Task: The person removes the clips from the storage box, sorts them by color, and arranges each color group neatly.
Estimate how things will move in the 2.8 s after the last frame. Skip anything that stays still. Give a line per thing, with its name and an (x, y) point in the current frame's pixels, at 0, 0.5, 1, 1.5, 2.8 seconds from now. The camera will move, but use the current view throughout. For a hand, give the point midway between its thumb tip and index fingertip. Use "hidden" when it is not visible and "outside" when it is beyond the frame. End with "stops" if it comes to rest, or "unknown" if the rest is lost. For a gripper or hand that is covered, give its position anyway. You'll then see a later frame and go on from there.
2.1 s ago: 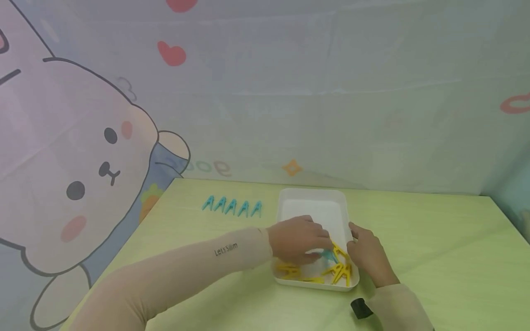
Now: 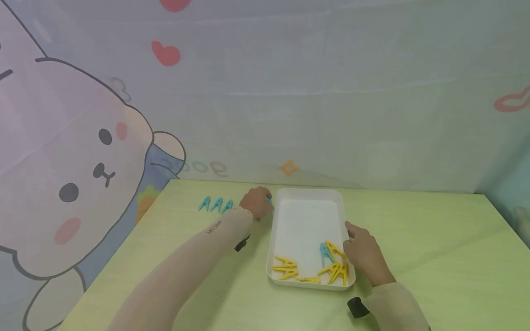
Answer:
left hand: (269, 200) (268, 203) (262, 205) (286, 193) unknown

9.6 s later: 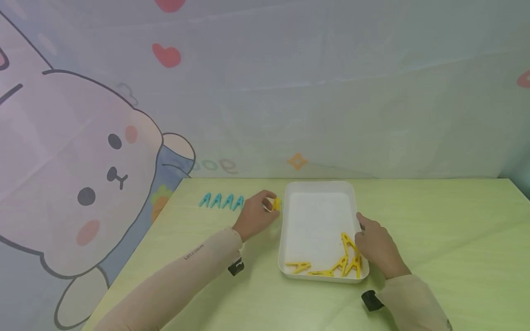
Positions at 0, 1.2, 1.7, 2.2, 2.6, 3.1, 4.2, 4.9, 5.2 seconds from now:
yellow clip: (276, 204) (277, 220) stops
yellow clip: (298, 267) (298, 267) (298, 267) (298, 267) (304, 262) (317, 248) (261, 208) (261, 218) (259, 224)
left hand: (276, 202) (277, 217) (290, 221) (300, 255) (303, 258) (315, 244) (262, 207) (259, 214) (261, 201)

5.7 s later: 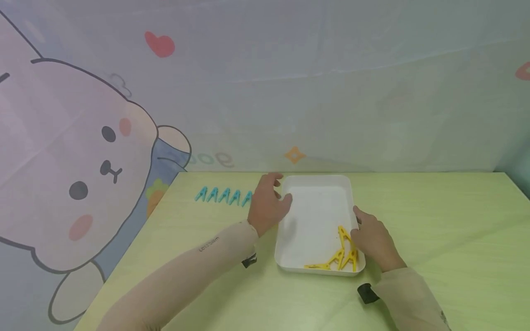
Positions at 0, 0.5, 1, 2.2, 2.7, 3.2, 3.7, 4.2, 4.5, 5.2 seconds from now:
yellow clip: (344, 235) (344, 235) (341, 232) (339, 219) (318, 201) (286, 188) (257, 187) (247, 199) (245, 206) hidden
left hand: (283, 184) (319, 207) (334, 227) (333, 217) (315, 197) (285, 183) (256, 185) (249, 198) stops

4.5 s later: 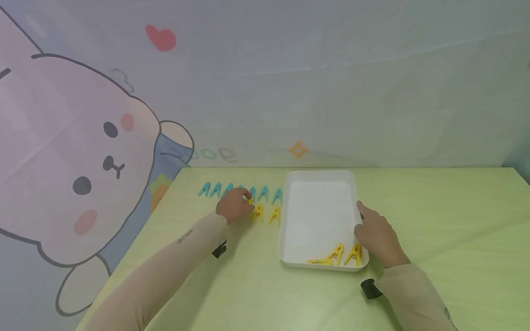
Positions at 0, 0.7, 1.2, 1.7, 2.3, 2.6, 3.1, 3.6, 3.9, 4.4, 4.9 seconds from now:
yellow clip: (336, 254) (336, 254) (336, 254) (336, 254) (336, 254) (343, 252) (344, 236) (315, 203) (280, 188) (246, 187) (239, 199)
left hand: (251, 200) (252, 197) (278, 190) (314, 217) (333, 247) (334, 250) (338, 232) (311, 200) (280, 187) (248, 185) (242, 196)

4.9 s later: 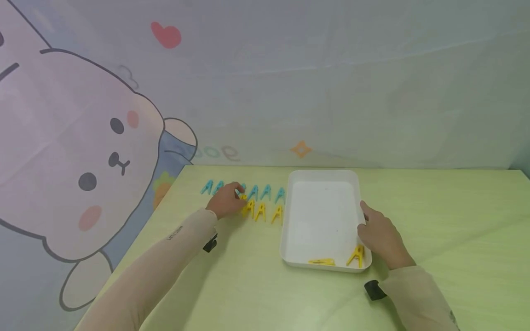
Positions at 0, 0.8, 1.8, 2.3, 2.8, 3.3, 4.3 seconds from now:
yellow clip: (322, 262) (322, 262) (322, 262) (322, 262) (323, 260) (331, 258) (336, 242)
left hand: (245, 195) (238, 199) (298, 217) (326, 245) (325, 246) (325, 251) (331, 237)

